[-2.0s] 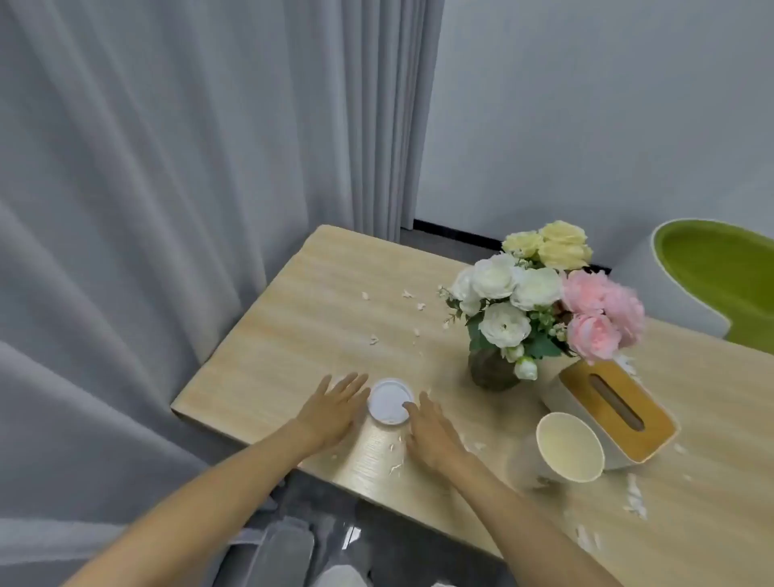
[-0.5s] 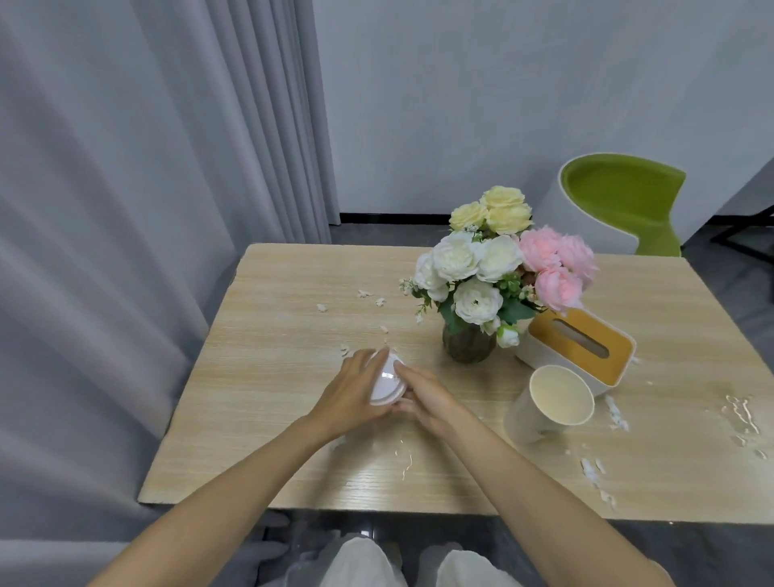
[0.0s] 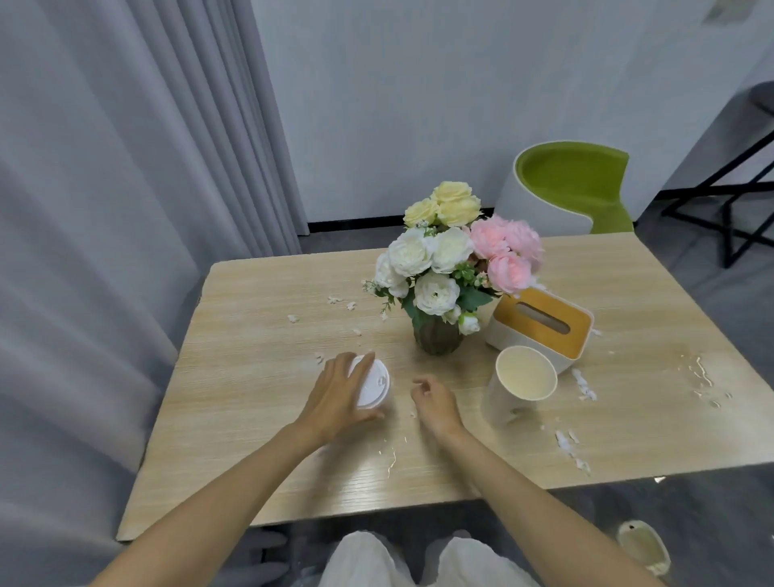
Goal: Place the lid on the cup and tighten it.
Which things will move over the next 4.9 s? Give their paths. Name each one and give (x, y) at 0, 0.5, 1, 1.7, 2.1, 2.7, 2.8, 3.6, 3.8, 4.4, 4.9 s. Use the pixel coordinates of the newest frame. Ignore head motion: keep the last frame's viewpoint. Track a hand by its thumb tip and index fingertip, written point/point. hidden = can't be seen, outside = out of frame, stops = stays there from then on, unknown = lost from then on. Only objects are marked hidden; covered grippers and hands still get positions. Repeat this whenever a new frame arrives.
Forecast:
white plastic cup lid: (369, 382) (468, 379) (526, 374) (534, 361) (532, 363) (553, 380) (551, 384) (542, 393) stops
white paper cup with logo: (516, 385) (516, 385) (529, 398) (544, 388) (545, 390) (545, 418) (544, 424) (535, 429) (537, 429) stops
left hand: (386, 415)/(372, 351) (488, 415)/(469, 345) (545, 405)/(521, 335) (565, 387)/(526, 331) (555, 385)/(534, 339) (541, 403)/(561, 350) (548, 412)/(555, 354) (541, 372)/(530, 366) (540, 372)/(527, 365) (538, 372)/(526, 363) (534, 377)/(532, 367)
right hand: (414, 387)/(410, 381) (523, 404)/(526, 370) (518, 420)/(548, 358) (532, 400)/(546, 360) (534, 402)/(548, 361) (574, 369)/(562, 368) (567, 374)/(558, 371) (567, 388)/(559, 392) (569, 390)/(564, 396) (566, 388)/(561, 391) (559, 401)/(560, 399)

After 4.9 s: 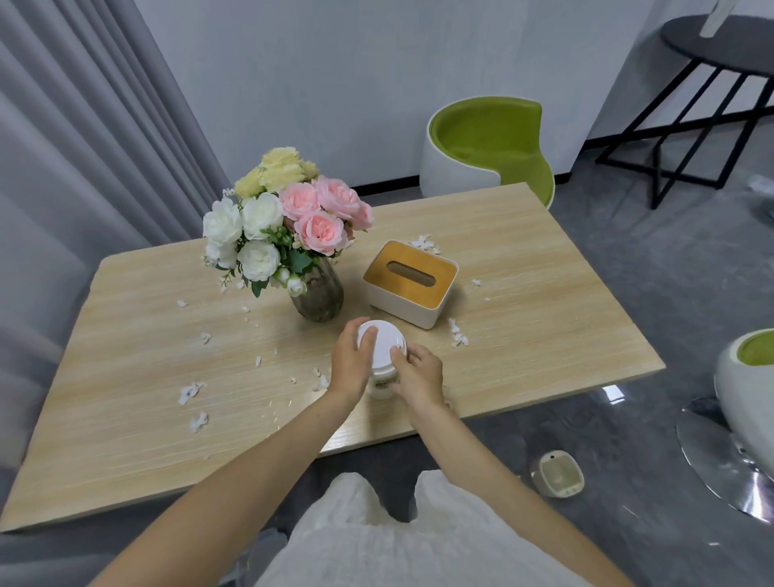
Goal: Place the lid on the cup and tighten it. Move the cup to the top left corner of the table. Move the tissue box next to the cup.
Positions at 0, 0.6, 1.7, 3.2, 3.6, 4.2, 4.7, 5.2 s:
white plastic cup lid: (381, 344) (392, 347) (300, 343) (76, 221) (81, 231) stops
white paper cup with logo: (382, 379) (384, 380) (325, 380) (101, 251) (108, 261) stops
left hand: (372, 328)/(373, 320) (387, 327)/(388, 305) (327, 367)/(275, 323) (117, 252)/(84, 241) (125, 263)/(91, 256) (152, 348)/(140, 328) (320, 379)/(310, 348) (396, 294)/(375, 268)
right hand: (389, 348)/(387, 345) (389, 347)/(388, 343) (341, 355)/(339, 324) (154, 291)/(161, 269) (157, 305)/(165, 281) (199, 335)/(200, 306) (340, 371)/(335, 334) (442, 305)/(466, 282)

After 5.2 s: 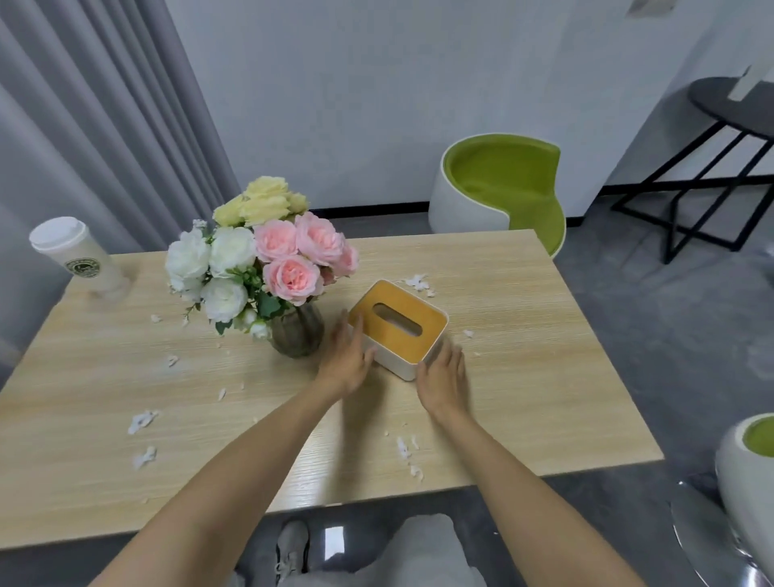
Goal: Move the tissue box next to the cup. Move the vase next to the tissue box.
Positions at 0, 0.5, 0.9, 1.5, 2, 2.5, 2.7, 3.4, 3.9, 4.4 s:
white tissue box with wooden top: (397, 326) (399, 326) (385, 356) (218, 413) (63, 375) (46, 326) (46, 321) (57, 326) stops
left hand: (375, 344)/(358, 311) (369, 326)/(343, 311) (360, 372)/(329, 351) (194, 452)/(154, 445) (34, 412)/outside (17, 356)/outside (18, 350)/(1, 337) (20, 343)/outside (133, 399)/(117, 382) (269, 434)/(253, 406)
right hand: (424, 361)/(453, 338) (411, 353)/(444, 334) (418, 380)/(441, 353) (265, 419)/(277, 372) (116, 379)/(133, 337) (70, 337)/(94, 305) (47, 322)/(89, 303) (65, 344)/(90, 314) (171, 405)/(179, 384) (313, 431)/(322, 393)

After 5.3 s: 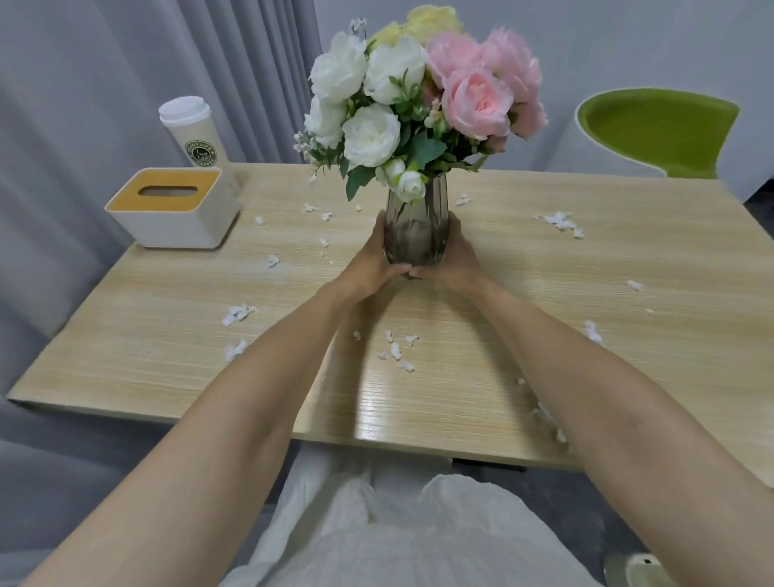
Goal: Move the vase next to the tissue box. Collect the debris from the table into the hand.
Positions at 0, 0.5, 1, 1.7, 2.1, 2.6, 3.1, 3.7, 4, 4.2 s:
glass vase of roses: (417, 133) (415, 87) (185, 9) (5, 150) (27, 179) (26, 174) (14, 171) stops
left hand: (416, 269)/(386, 212) (407, 246)/(384, 198) (271, 259)/(226, 195) (113, 296)/(74, 256) (114, 299)/(83, 267) (117, 300)/(99, 271) (133, 314)/(95, 287) (228, 356)/(216, 338) (223, 354)/(229, 339) (230, 355)/(234, 352)
right hand: (403, 271)/(442, 214) (420, 266)/(444, 208) (304, 275)/(318, 190) (142, 306)/(152, 239) (139, 315)/(153, 253) (138, 303)/(147, 248) (187, 330)/(173, 273) (319, 354)/(312, 320) (295, 338)/(288, 305) (282, 331)/(273, 300)

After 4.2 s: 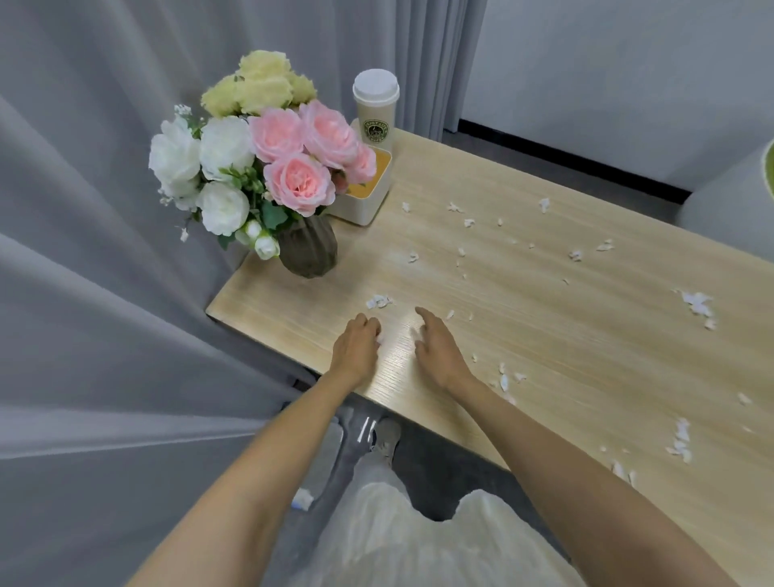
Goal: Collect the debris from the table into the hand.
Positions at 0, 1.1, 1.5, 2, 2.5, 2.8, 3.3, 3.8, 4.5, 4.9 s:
bunch of white paper scraps: (379, 301) (441, 332) (438, 354) (438, 365) (445, 367) (459, 359) (525, 379) (563, 422) (569, 422) (559, 409)
left hand: (371, 340)/(374, 337) (435, 311)/(444, 304) (355, 366)/(366, 354) (369, 365)/(365, 359) (367, 364)/(371, 368) (460, 352)/(464, 348) (519, 341)/(536, 321) (496, 380)/(503, 378) (517, 376)/(522, 380) (560, 403)/(574, 403)
right hand: (422, 341)/(417, 308) (437, 304)/(424, 303) (427, 329)/(417, 334) (430, 340)/(417, 345) (438, 344)/(426, 346) (453, 335)/(449, 346) (534, 350)/(519, 354) (578, 397)/(558, 393) (584, 397)/(563, 394) (568, 377)/(564, 384)

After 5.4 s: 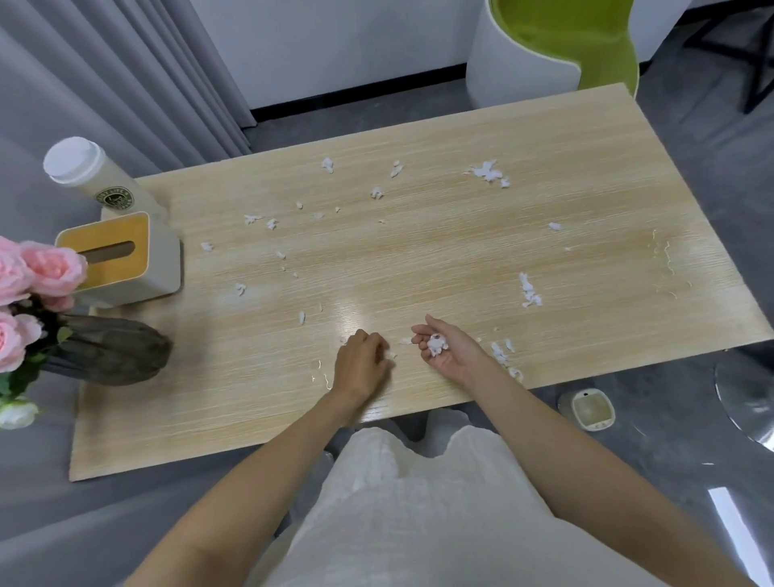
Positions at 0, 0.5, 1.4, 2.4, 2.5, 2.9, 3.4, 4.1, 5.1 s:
bunch of white paper scraps: (437, 345) (453, 347) (406, 337) (386, 337) (388, 336) (385, 335) (336, 325) (320, 309) (357, 332)
left hand: (393, 360)/(386, 350) (406, 345)/(411, 343) (346, 329)/(348, 325) (308, 310)/(306, 301) (318, 305)/(314, 290) (316, 304)/(320, 305) (327, 309)/(335, 307) (245, 289)/(235, 286) (316, 357)/(316, 359)
right hand: (424, 318)/(413, 332) (443, 321)/(431, 334) (395, 312)/(384, 329) (377, 315)/(363, 329) (378, 315)/(364, 329) (378, 315)/(363, 327) (318, 295)/(310, 300) (309, 289)/(297, 298) (345, 311)/(333, 322)

